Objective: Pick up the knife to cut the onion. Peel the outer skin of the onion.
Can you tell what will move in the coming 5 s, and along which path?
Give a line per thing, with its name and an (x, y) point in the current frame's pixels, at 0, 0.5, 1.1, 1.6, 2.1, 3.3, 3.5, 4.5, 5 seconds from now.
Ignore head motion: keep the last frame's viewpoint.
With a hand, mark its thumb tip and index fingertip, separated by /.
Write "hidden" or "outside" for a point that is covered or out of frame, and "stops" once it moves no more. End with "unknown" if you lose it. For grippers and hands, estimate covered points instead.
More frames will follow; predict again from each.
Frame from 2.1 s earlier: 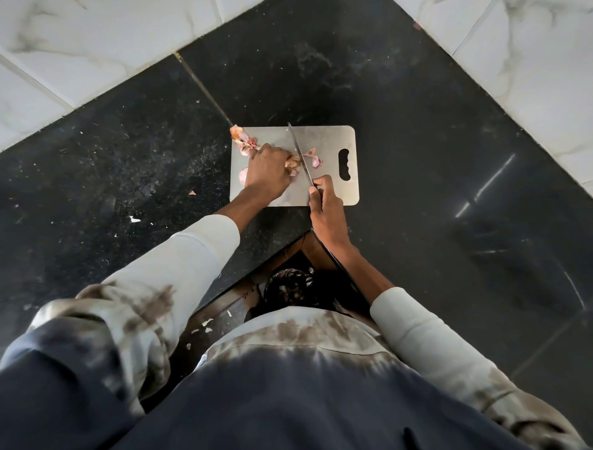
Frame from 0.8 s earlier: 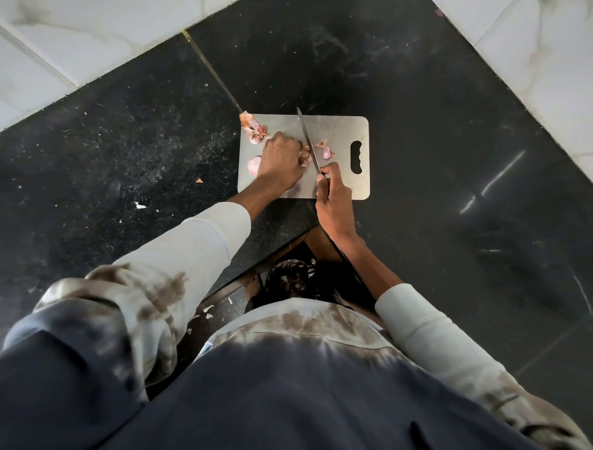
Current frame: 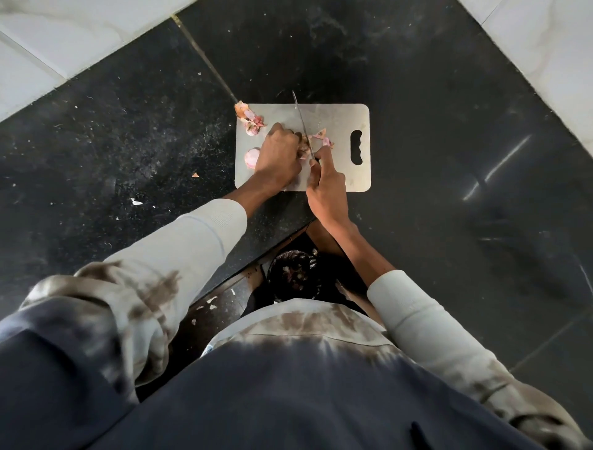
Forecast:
kitchen knife with black handle: (310, 151) (312, 155) (317, 165) (374, 144) (386, 149) stops
small pink-purple onion: (303, 148) (304, 148) (304, 146) (302, 148) (303, 147) hidden hidden (294, 139) (296, 131)
cut onion end piece: hidden hidden (318, 144) (318, 144) (318, 144) (285, 133) (259, 130) hidden hidden
left hand: (294, 152)/(294, 148) (297, 152)/(297, 145) (299, 153)/(296, 143) (300, 155)/(296, 144) (303, 156)/(297, 145) (239, 131)/(246, 134) (236, 126)/(243, 127) (294, 142)/(293, 135) (290, 138)/(291, 126)
right hand: (315, 165)/(318, 149) (319, 172)/(319, 152) (322, 178)/(321, 175) (366, 155)/(379, 151) (376, 160)/(388, 154) (286, 138)/(293, 128) (273, 133)/(271, 121) (300, 134)/(302, 133) (294, 131)/(299, 127)

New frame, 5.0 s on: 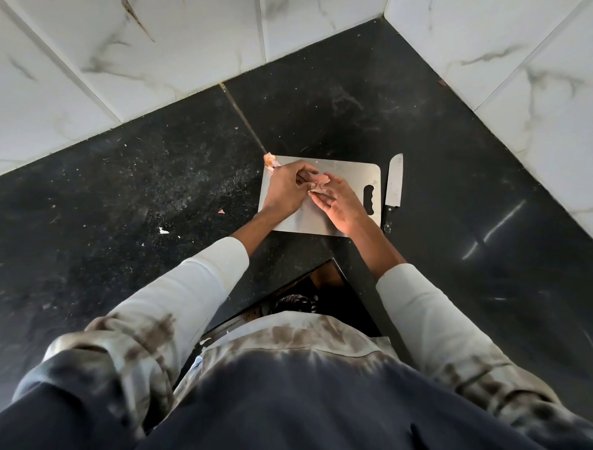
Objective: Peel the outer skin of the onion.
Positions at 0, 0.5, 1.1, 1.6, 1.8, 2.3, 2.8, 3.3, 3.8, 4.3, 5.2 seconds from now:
small pink-purple onion: (319, 181) (329, 170) (324, 174) (324, 171) (320, 172) (333, 188) (341, 196) (342, 199) hidden hidden hidden
small pale pink onion: (275, 201) (275, 201) (275, 201) hidden hidden hidden (276, 201) (291, 190) (307, 181) (320, 180) (317, 180)
left hand: (312, 186)/(314, 176) (310, 179)/(309, 172) (281, 165)/(280, 163) (322, 182)/(320, 177) (315, 191)/(313, 171) (307, 201)/(314, 185) (281, 206)/(270, 193) (300, 200)/(294, 180) (309, 188)/(309, 171) (312, 180)/(314, 170) (280, 169)/(284, 165)
right hand: (317, 180)/(320, 177) (323, 172)/(327, 175) (315, 182)/(326, 170) (314, 180)/(327, 162) (320, 186)/(329, 163) (323, 191)/(337, 184) (332, 194)/(346, 184) (295, 194)/(300, 185) (311, 180)/(306, 187) (327, 176)/(319, 178) (325, 176)/(318, 180)

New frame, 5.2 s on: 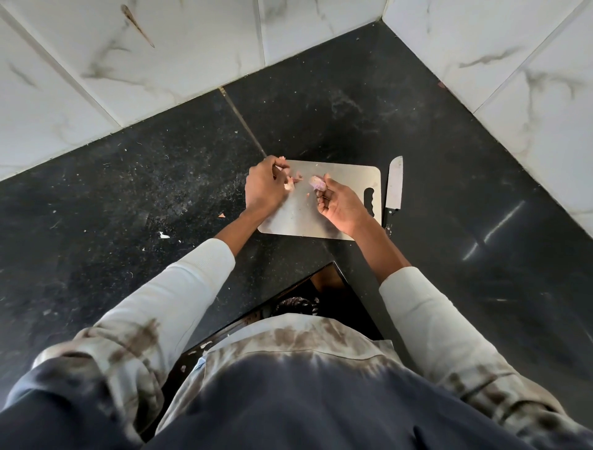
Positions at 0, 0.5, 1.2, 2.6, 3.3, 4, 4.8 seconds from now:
small pale pink onion: (318, 184) (306, 177) (301, 172) (304, 177) stops
left hand: (280, 173)/(285, 169) (303, 183)/(302, 179) (305, 176)/(296, 174) (305, 186)/(298, 179) (301, 184)/(302, 181) (298, 172)/(303, 175) (297, 174)/(304, 180)
right hand: (325, 179)/(318, 183) (316, 170)/(312, 177) (311, 168)/(314, 169) (309, 177)/(315, 181) (318, 174)/(320, 177) (313, 173)/(315, 177) (311, 177)/(313, 182)

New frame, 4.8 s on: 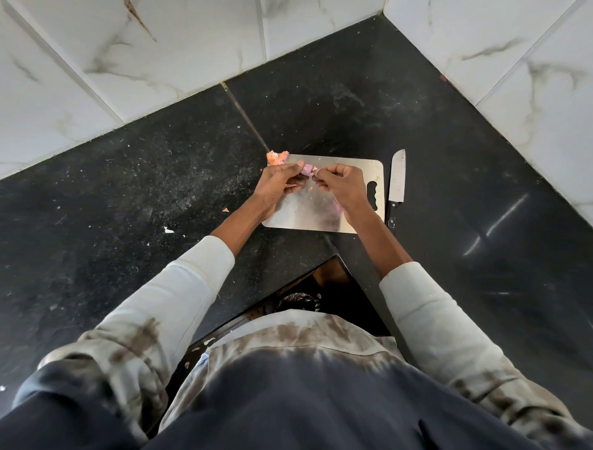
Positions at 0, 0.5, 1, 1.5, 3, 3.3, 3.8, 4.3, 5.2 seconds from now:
small pale pink onion: (307, 170) (300, 165) (306, 169) (307, 171) (278, 164) (283, 164) (284, 170) (285, 168) (288, 163)
left hand: (301, 167)/(307, 174) (293, 157)/(307, 172) (294, 162)/(308, 167) (304, 166)/(312, 177) (273, 161)/(281, 169) (281, 160)/(289, 169) (283, 163)/(289, 174) (279, 161)/(288, 175) (286, 163)/(289, 169)
right hand: (315, 171)/(316, 175) (320, 167)/(316, 171) (315, 171)/(314, 175) (314, 171)/(313, 175) (290, 165)/(293, 160) (287, 165)/(293, 160) (290, 169)/(292, 166) (289, 172)/(293, 167) (292, 161)/(297, 161)

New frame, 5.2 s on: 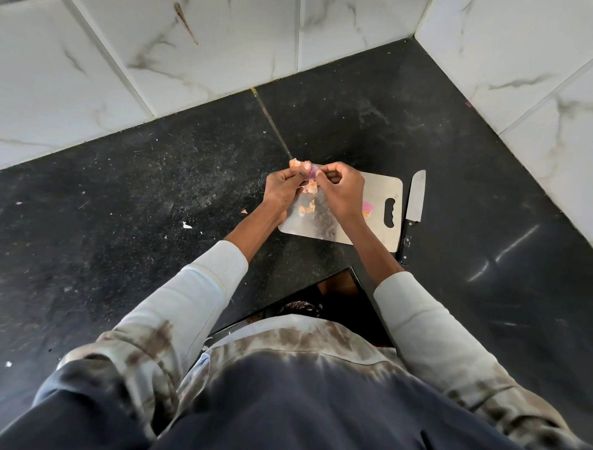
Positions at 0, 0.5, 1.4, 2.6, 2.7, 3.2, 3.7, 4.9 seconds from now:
kitchen knife with black handle: (412, 218) (412, 218) (412, 218) (412, 218) (412, 218) (413, 217) (375, 183) (334, 182)
small pale pink onion: (312, 173) (311, 169) (310, 168) (323, 171) (322, 170) (337, 176) (328, 173) (314, 171)
left hand: (310, 172)/(312, 178) (309, 170)/(316, 174) (306, 174)/(310, 172) (319, 171)/(324, 174) (319, 170)/(323, 175) (331, 166)/(340, 177) (325, 167)/(328, 177) (312, 172)/(317, 178)
right hand: (317, 171)/(321, 171) (315, 173)/(321, 163) (314, 172)/(317, 168) (339, 167)/(335, 164) (350, 167)/(345, 165) (400, 228)/(421, 228) (380, 191)/(378, 190) (337, 192)/(338, 182)

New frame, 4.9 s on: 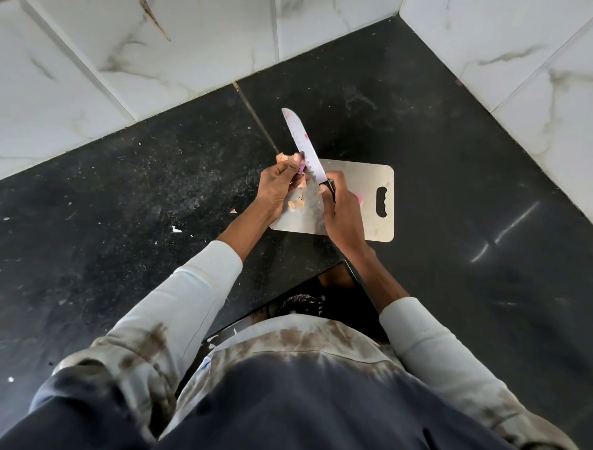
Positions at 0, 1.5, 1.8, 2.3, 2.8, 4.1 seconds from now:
kitchen knife with black handle: (320, 176) (392, 193) (387, 201) stops
small pale pink onion: (300, 165) (306, 171) (308, 171) (305, 167) (300, 170) (289, 176)
left hand: (298, 167)/(304, 172) (305, 170)/(309, 170) (307, 172)/(311, 166) (303, 173)/(306, 164) (298, 176)/(300, 166) (286, 179)/(283, 160)
right hand: (323, 186)/(325, 176) (383, 209)/(391, 200) (379, 215)/(387, 205) (311, 173)/(314, 165) (302, 164)/(307, 165) (294, 167)/(298, 161)

